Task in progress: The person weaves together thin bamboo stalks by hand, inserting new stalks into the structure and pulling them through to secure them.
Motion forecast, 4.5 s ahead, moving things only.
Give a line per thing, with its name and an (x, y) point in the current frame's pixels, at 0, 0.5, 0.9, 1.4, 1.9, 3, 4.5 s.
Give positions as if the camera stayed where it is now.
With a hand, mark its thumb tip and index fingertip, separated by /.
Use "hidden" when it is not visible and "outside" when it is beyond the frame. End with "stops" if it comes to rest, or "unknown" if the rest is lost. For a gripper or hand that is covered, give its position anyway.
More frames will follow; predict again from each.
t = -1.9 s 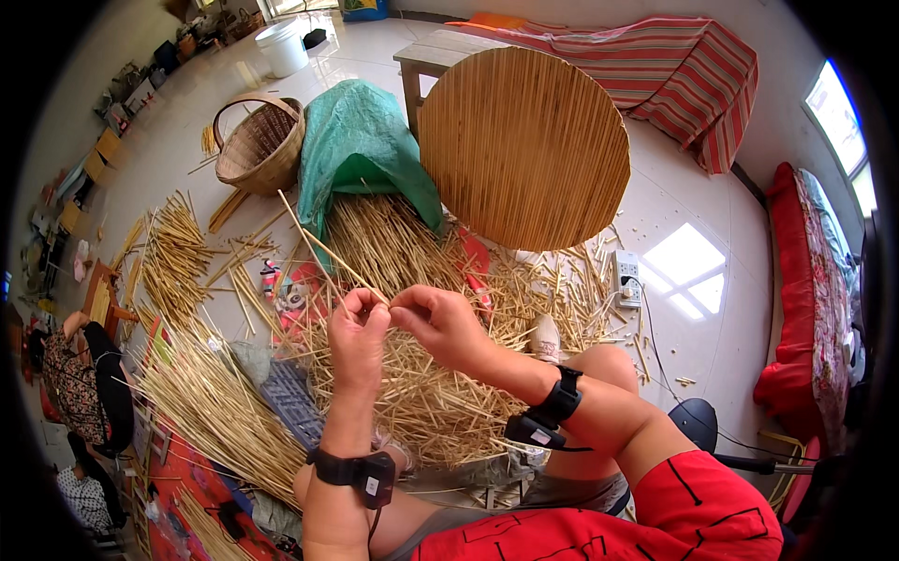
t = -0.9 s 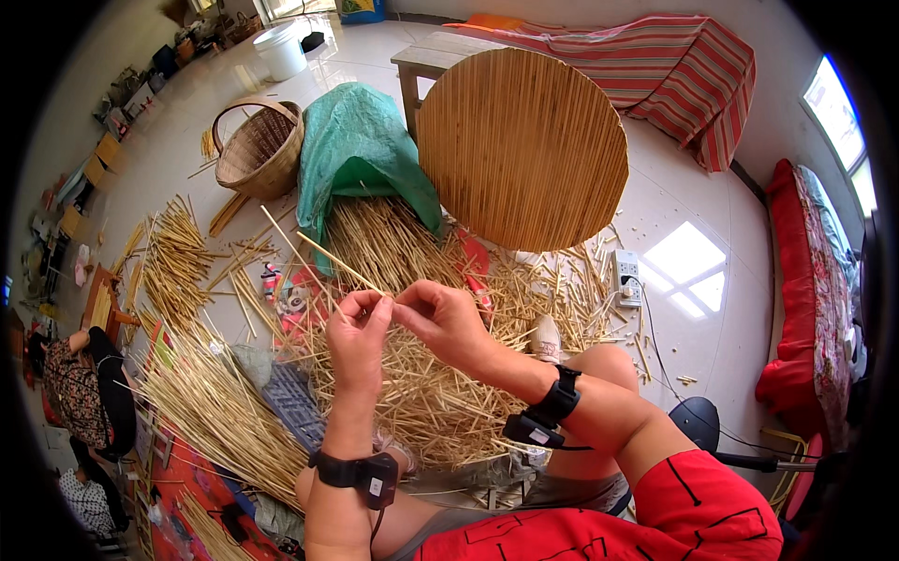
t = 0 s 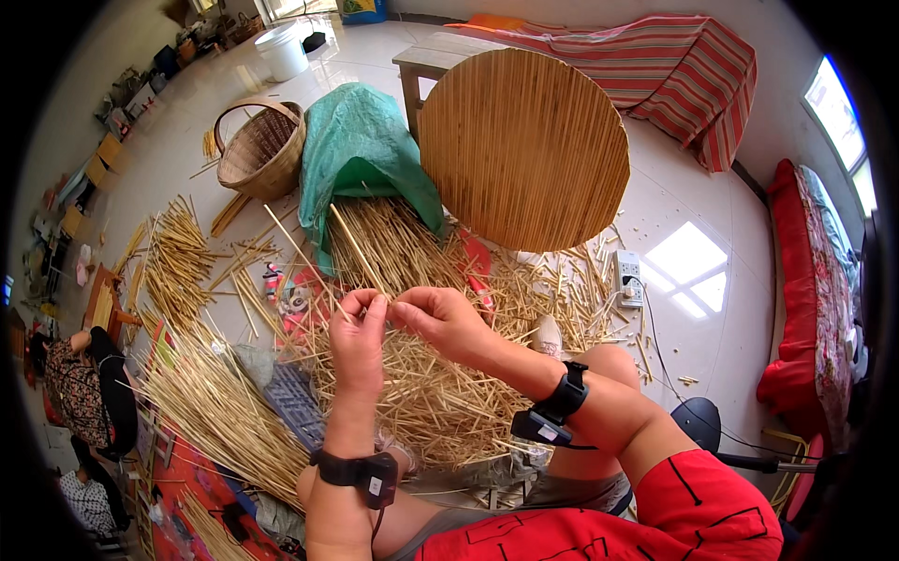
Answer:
thin pale peeled stalk: (306, 261) (298, 275) (250, 291) (301, 269) (427, 176) (262, 253) (122, 435)
pale straight stalk: (360, 254) (350, 261) (346, 271) (384, 221) hidden (267, 234) (139, 422)
left hand: (379, 297)/(382, 295) (369, 300)/(367, 296) (311, 293)/(313, 296) (369, 306)/(367, 312) (422, 305)/(442, 299) (301, 285)/(321, 275) (200, 459)/(207, 459)
right hand: (397, 310)/(393, 317) (395, 317)/(393, 312) (396, 318)/(395, 314) (419, 274)/(418, 274) (442, 245)/(437, 249) (395, 369)/(398, 382) (408, 340)/(406, 326)

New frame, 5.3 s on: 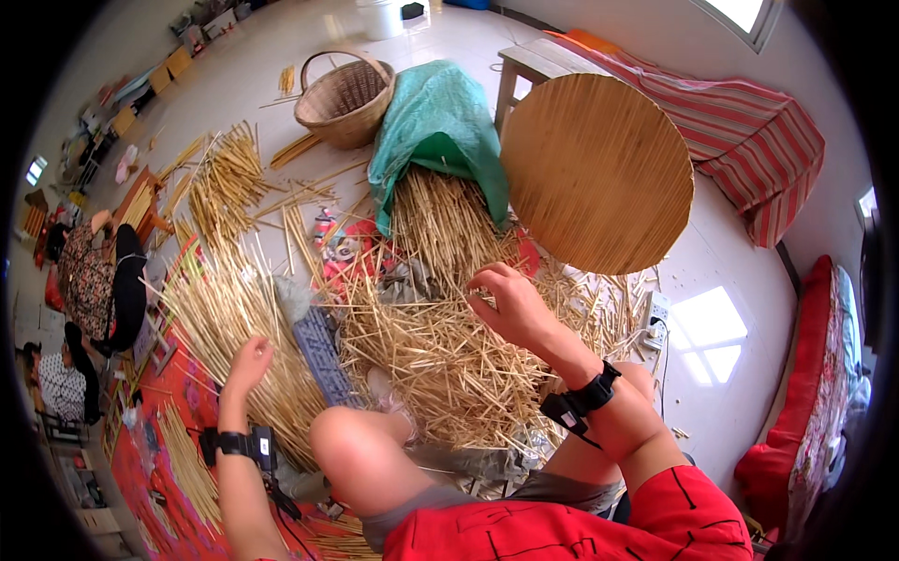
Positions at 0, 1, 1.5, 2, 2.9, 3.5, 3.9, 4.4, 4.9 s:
long slender bamboo stalk: hidden hidden hidden (395, 215) (420, 272) (407, 243) (463, 156) (480, 168) (489, 170)
long bamboo stalk with curled dry leaf: hidden hidden hidden (403, 217) (431, 269) (435, 234) (551, 162) (506, 150) (479, 143)
left hand: (269, 350)/(265, 342) (425, 259)/(417, 257) (419, 241)/(412, 244) (402, 232)/(402, 241) (418, 310)/(428, 327) (461, 423)/(466, 433) (473, 292)/(481, 303) (483, 301)/(484, 308) (469, 287)/(470, 297)
right hand: (474, 298)/(476, 287) (497, 288)/(500, 269) (487, 297)/(489, 276) (485, 297)/(488, 284) (447, 298)/(445, 307) (439, 322)/(429, 334) (517, 228)/(500, 227) (486, 244)/(481, 249) (479, 264)/(474, 264)

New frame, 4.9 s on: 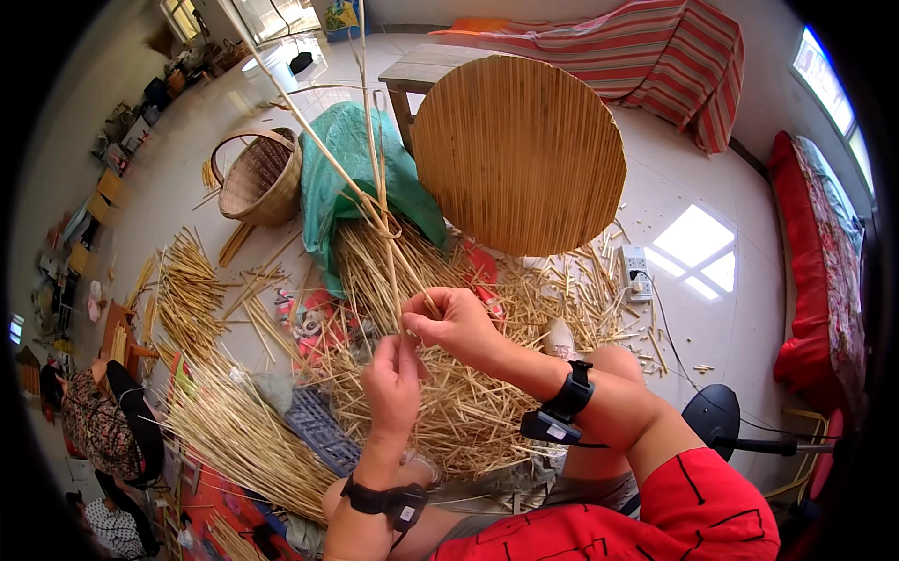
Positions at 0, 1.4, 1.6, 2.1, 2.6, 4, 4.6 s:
long slender bamboo stalk: (384, 217) (426, 209) (423, 208) (412, 209) (417, 209) (402, 214) (382, 213)
long bamboo stalk with curled dry leaf: (361, 196) (378, 199) (388, 194) (377, 192) (376, 192) (415, 193) (370, 193)
left hand: (409, 340)/(416, 347) (412, 341)/(407, 341) (418, 343)/(414, 343) (418, 348)/(419, 347) (423, 349)/(424, 348) stops

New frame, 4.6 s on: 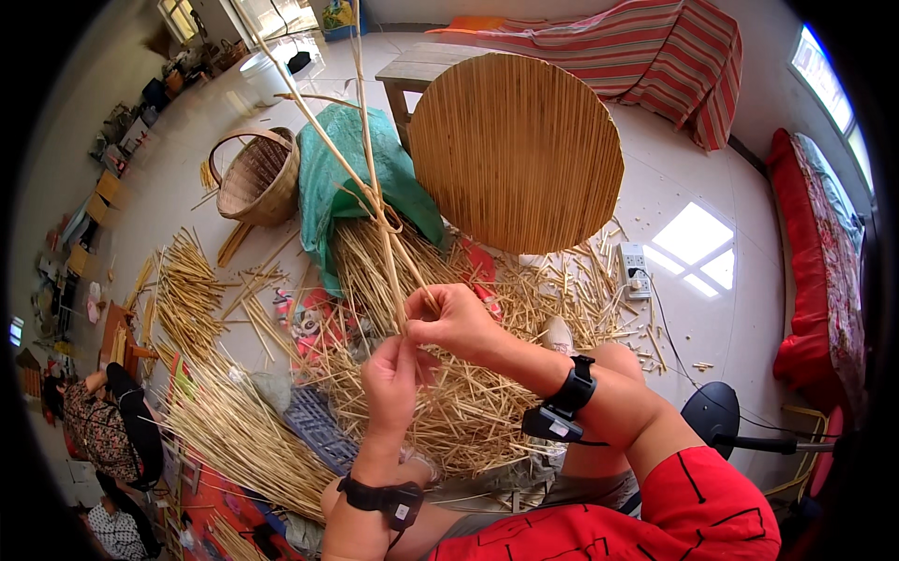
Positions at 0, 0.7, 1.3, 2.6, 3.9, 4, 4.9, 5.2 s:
long slender bamboo stalk: (379, 210) (365, 220) (362, 225) (442, 169) (394, 211) stops
long bamboo stalk with curled dry leaf: (367, 191) (365, 192) (395, 183) (457, 146) (367, 194) (370, 192) (404, 176) (416, 174)
left hand: (408, 337)/(426, 347) (401, 339)/(424, 345) (410, 340)/(422, 346) (456, 357)/(461, 360) (423, 337)/(424, 345) (424, 338)/(425, 345) (416, 335)/(428, 337) (414, 339)/(432, 337)
right hand: (410, 327)/(408, 321) (409, 325)/(406, 321) (409, 320)/(411, 318) (443, 247)/(440, 257) (420, 317)/(417, 316) stops

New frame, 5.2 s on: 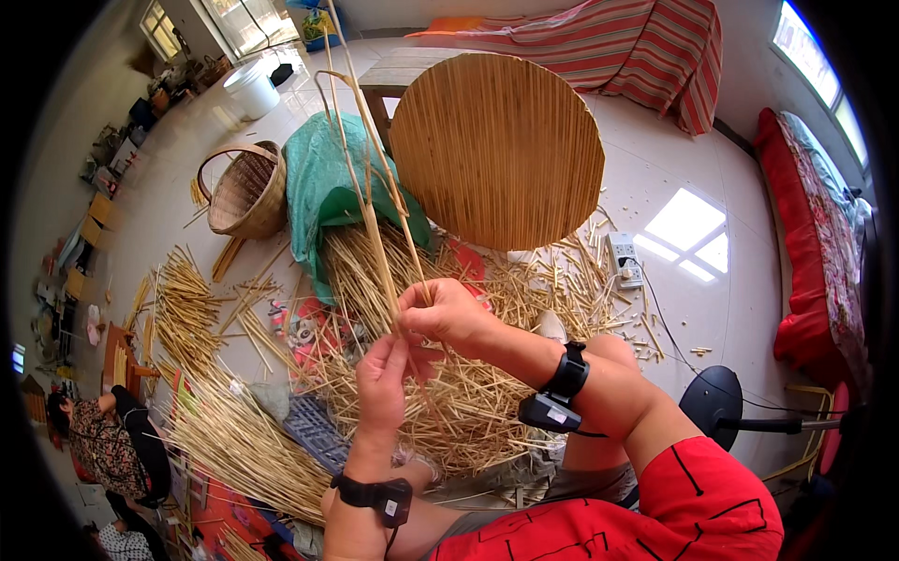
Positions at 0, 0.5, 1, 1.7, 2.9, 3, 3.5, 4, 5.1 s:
long slender bamboo stalk: (368, 217) (368, 224) (294, 235) (390, 187) (356, 252) (358, 253) (363, 242) (371, 247) (376, 243)
long bamboo stalk with curled dry leaf: (391, 180) (371, 189) (234, 345) (413, 170) (361, 196) (353, 202) (327, 229) (337, 214) (381, 195)
left hand: (398, 339)/(417, 337) (395, 337)/(409, 335) (352, 331)/(367, 332) (409, 341)/(416, 342) (400, 336)/(403, 341) (401, 336)/(404, 342) (406, 336)/(407, 345) (404, 338)/(407, 341) (401, 339)/(410, 338)
right hand: (401, 320)/(398, 317) (401, 320)/(399, 318) (445, 386)/(443, 379) (416, 278)/(418, 276) (394, 319)/(393, 319) (396, 318)/(395, 319) (402, 323)/(405, 320) (401, 321)/(402, 322) (400, 329)/(398, 325)

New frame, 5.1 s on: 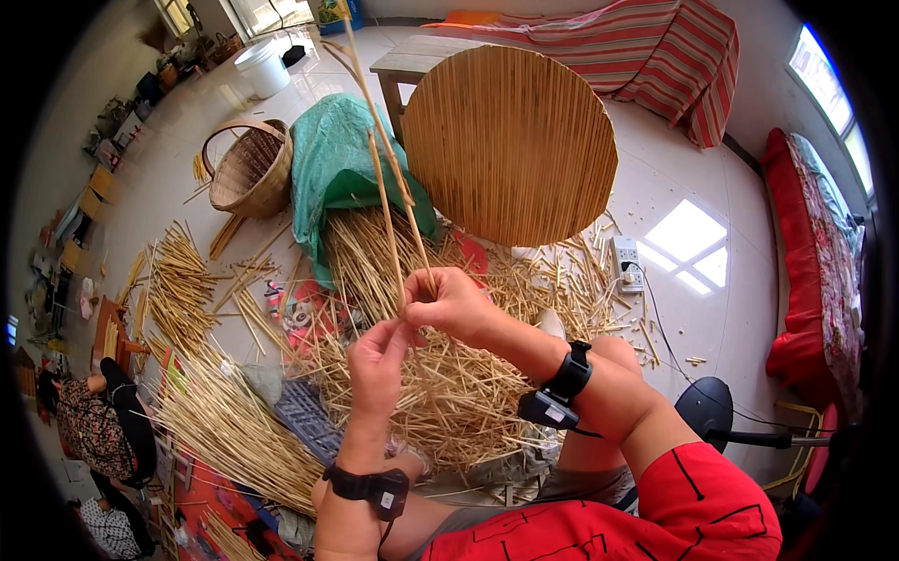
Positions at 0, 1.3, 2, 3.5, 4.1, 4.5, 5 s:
long slender bamboo stalk: (388, 224) (318, 231) (206, 293) hidden hidden hidden hidden
long bamboo stalk with curled dry leaf: (398, 175) (388, 166) (411, 147) (374, 183) (297, 208) (318, 207) (300, 216)
left hand: (407, 326)/(416, 325) (362, 314)/(377, 310) (230, 321)/(242, 310) (374, 306)/(369, 307) (382, 316)/(382, 317) (378, 315)/(375, 320) (381, 317)/(385, 312)
right hand: (407, 315)/(405, 310) (421, 317)/(420, 308) (436, 255)/(434, 266) (401, 289)/(378, 291) (399, 309)/(395, 315) (399, 339)/(400, 348) (407, 339)/(408, 345)

